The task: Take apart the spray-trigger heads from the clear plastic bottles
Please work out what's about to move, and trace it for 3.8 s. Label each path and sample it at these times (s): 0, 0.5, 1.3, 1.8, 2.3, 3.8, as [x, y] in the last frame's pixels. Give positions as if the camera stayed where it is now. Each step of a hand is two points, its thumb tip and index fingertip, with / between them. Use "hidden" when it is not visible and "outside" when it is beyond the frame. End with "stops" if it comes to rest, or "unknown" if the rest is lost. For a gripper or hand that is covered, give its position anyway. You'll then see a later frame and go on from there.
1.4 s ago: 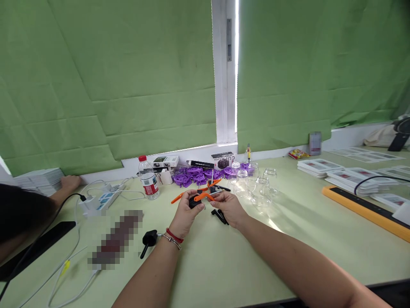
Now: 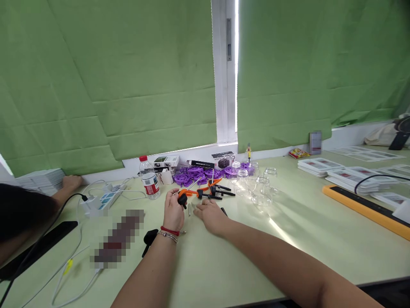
black spray head with metal tube: [183, 199] [182, 200] [211, 214] [210, 215] [205, 207] [189, 203]
orange trigger lever: [187, 192] [187, 193] [216, 207] [210, 205] [201, 203] [191, 189]
thin metal pin: hidden [198, 214] [212, 191] hidden hidden hidden
left hand: [178, 192]/[178, 190] [178, 194]/[178, 191] [208, 200]/[211, 198] [208, 201]/[214, 198] [202, 199]/[205, 196] [189, 192]/[189, 196]
right hand: [202, 215]/[196, 216] [208, 220]/[207, 225] [215, 192]/[212, 190] [212, 204]/[204, 206] [210, 210]/[198, 197] [221, 199]/[217, 203]

